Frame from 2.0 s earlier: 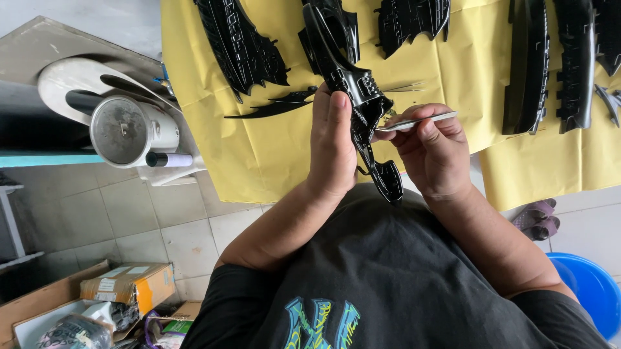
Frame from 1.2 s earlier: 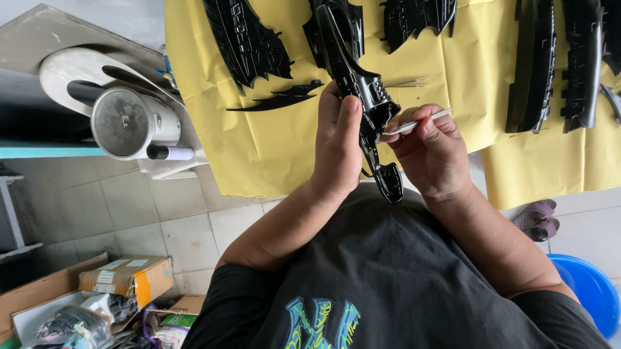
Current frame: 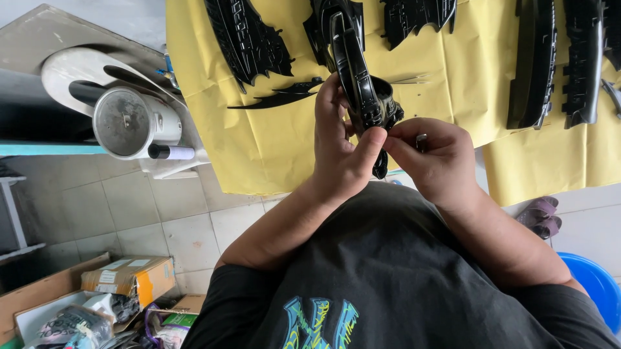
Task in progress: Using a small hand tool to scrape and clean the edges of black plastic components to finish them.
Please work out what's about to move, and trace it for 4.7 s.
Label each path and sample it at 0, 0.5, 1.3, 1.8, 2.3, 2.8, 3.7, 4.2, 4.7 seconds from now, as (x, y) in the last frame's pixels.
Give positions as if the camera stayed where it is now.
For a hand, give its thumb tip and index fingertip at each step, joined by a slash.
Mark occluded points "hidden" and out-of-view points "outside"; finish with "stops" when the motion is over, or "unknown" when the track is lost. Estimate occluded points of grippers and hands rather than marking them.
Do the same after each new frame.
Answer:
glossy black forked plastic component: (373, 107) (377, 110) (376, 110) (377, 113) (362, 99) (366, 105) (371, 106) (372, 112) (380, 105)
metal tweezers: (421, 142) (424, 144) (426, 134) (425, 135) (437, 137) (405, 155) (437, 144) (464, 141) (444, 134)
left hand: (383, 132)/(340, 75) (391, 139)/(345, 76) (396, 142)/(344, 71) (396, 151)/(350, 81) (355, 112)/(333, 70) (354, 86)/(362, 86) (360, 88)/(365, 85) (341, 81)/(393, 91) (360, 96)/(363, 73)
right hand: (389, 140)/(390, 137) (392, 136)/(393, 141) (386, 132)/(390, 131) (392, 137)/(393, 137) (405, 133)/(403, 134) (397, 125)/(391, 125) (429, 110)/(420, 113) (467, 145)/(463, 135) (443, 141)/(435, 130)

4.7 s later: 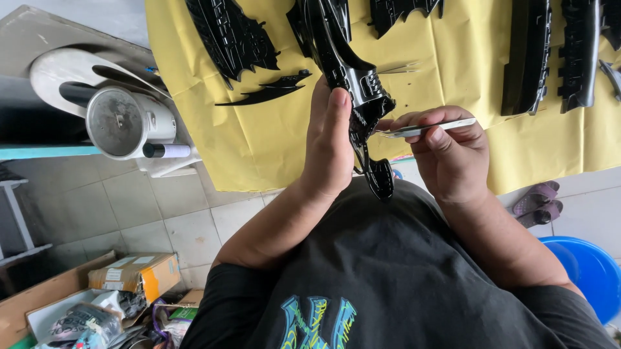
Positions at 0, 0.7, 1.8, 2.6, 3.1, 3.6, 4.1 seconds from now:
metal tweezers: (429, 128) (426, 122) (424, 117) (425, 118) (424, 114) (421, 109) (433, 109)
left hand: (341, 92)/(345, 67) (348, 99)/(346, 66) (366, 112)/(325, 61) (366, 115)/(326, 62) (369, 111)/(328, 59) (371, 110)/(328, 57) (365, 108)/(326, 58)
right hand: (428, 134)/(421, 123) (427, 128)/(421, 118) (429, 119)/(421, 110) (428, 119)/(419, 111) (426, 116)/(417, 109) (423, 111)/(415, 106) (438, 108)/(427, 105)

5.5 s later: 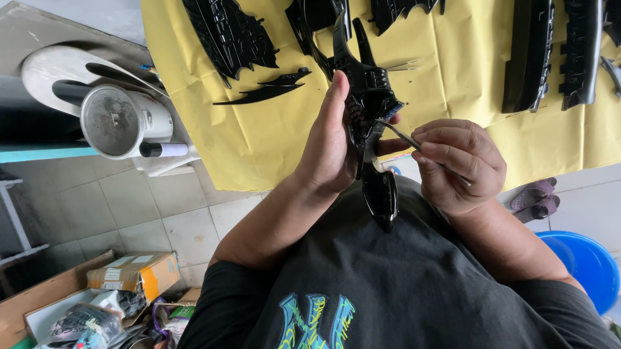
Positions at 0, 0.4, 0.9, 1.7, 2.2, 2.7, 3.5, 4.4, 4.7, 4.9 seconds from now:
glossy black forked plastic component: (369, 107) (368, 106) (369, 107) (369, 108) (368, 107) (368, 101) (369, 118) (363, 121) stops
metal tweezers: (419, 147) (421, 150) (419, 148) (425, 149) (420, 150) (477, 165) (425, 128) (420, 132) (415, 131) (413, 131)
left hand: (336, 72)/(384, 87) (335, 71)/(383, 88) (336, 72)/(387, 94) (336, 72)/(390, 94) (338, 72)/(387, 92) (346, 84)/(364, 96) (382, 160)/(338, 77) (378, 160)/(333, 83) (380, 158)/(334, 85) (374, 159)/(333, 85)
right hand: (418, 153)/(425, 148) (418, 157)/(427, 150) (418, 155)/(425, 150) (424, 153)/(432, 150) (419, 152)/(425, 150) (465, 161)/(466, 152) (388, 137)/(391, 143) (382, 139)/(387, 147) stops

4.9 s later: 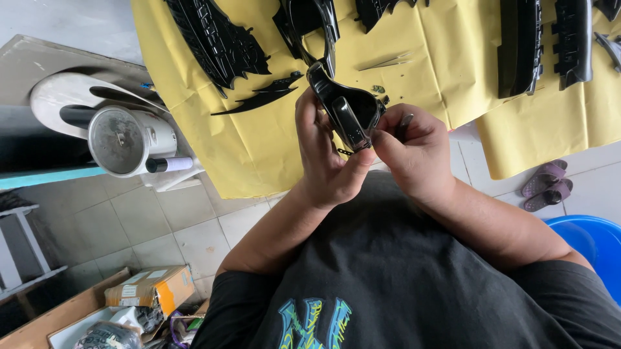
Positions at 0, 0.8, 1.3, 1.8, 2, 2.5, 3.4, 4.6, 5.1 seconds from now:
glossy black forked plastic component: (351, 116) (351, 118) (323, 99) (316, 108) (318, 108) (343, 110) (400, 141) (335, 99) (334, 82)
metal tweezers: (406, 122) (413, 121) (427, 105) (406, 75) (411, 73) (418, 102) (434, 175) (371, 92) (365, 83)
left hand: (365, 152)/(319, 83) (366, 153)/(317, 79) (293, 92)/(318, 69) (278, 84)/(332, 74) (281, 84)/(337, 76) (306, 88)/(358, 80) (360, 126)/(422, 120) (311, 77)/(353, 71) (309, 50)/(353, 49)
right hand: (377, 135)/(383, 142) (380, 139)/(382, 138) (389, 108)/(390, 107) (395, 84)/(419, 95) (404, 84)/(415, 96) (423, 86)/(428, 93) (424, 160)/(428, 157) (352, 127)/(368, 107) (348, 115)/(365, 94)

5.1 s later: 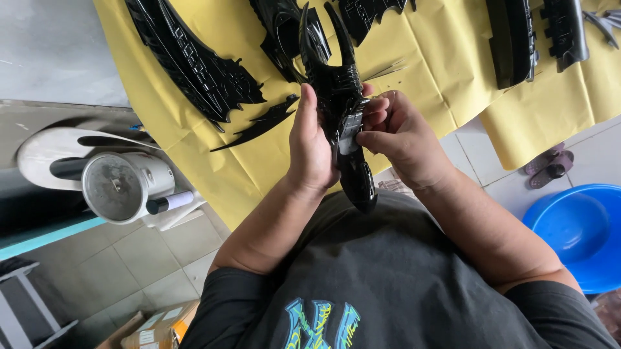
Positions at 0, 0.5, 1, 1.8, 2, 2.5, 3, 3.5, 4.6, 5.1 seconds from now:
glossy black forked plastic component: (342, 109) (343, 99) (343, 98) (376, 87) (370, 88) (373, 89) (373, 91) (375, 88) (367, 95) (367, 95)
metal tweezers: (370, 103) (406, 94) (444, 86) (439, 119) (434, 121) (423, 109) stops
left hand: (316, 85)/(360, 76) (307, 67)/(370, 73) (312, 68)/(369, 64) (340, 55)/(403, 62) (338, 54)/(392, 66) (351, 61)/(375, 67) (352, 64)/(374, 71) (354, 60)/(377, 74) (349, 69)/(354, 69) (351, 69)/(348, 66)
right hand: (357, 137)/(371, 113) (365, 119)/(376, 105) (435, 82)/(426, 98) (457, 119)/(443, 112) (446, 125)/(436, 115) (439, 111)/(431, 102) (433, 110)/(426, 101) stops

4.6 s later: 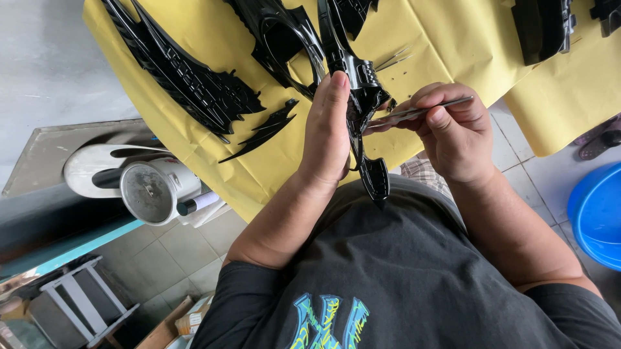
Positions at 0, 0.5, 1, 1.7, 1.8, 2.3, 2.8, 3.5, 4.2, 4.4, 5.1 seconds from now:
metal tweezers: (421, 111) (421, 112) (419, 114) (423, 111) (421, 111) (422, 111) (421, 115) (425, 113) (427, 112) (436, 121) (401, 120)
left hand: (336, 75)/(347, 68) (337, 76)/(340, 66) (337, 78)/(343, 68) (337, 78)/(339, 68) (338, 79)/(341, 69) (345, 77)/(347, 68) (345, 80)/(348, 74) (346, 80)/(354, 85) (350, 79)/(362, 97) (350, 80)/(368, 78) (364, 123)/(326, 56)
right hand: (435, 109)/(425, 102) (433, 110)/(423, 103) (431, 110)/(423, 105) (436, 110)/(426, 102) (431, 111)/(422, 105) (435, 108)/(424, 103) (435, 111)/(424, 105) (438, 110)/(427, 105) (441, 110)/(430, 105) (462, 119)/(452, 116) (373, 130)/(390, 143)

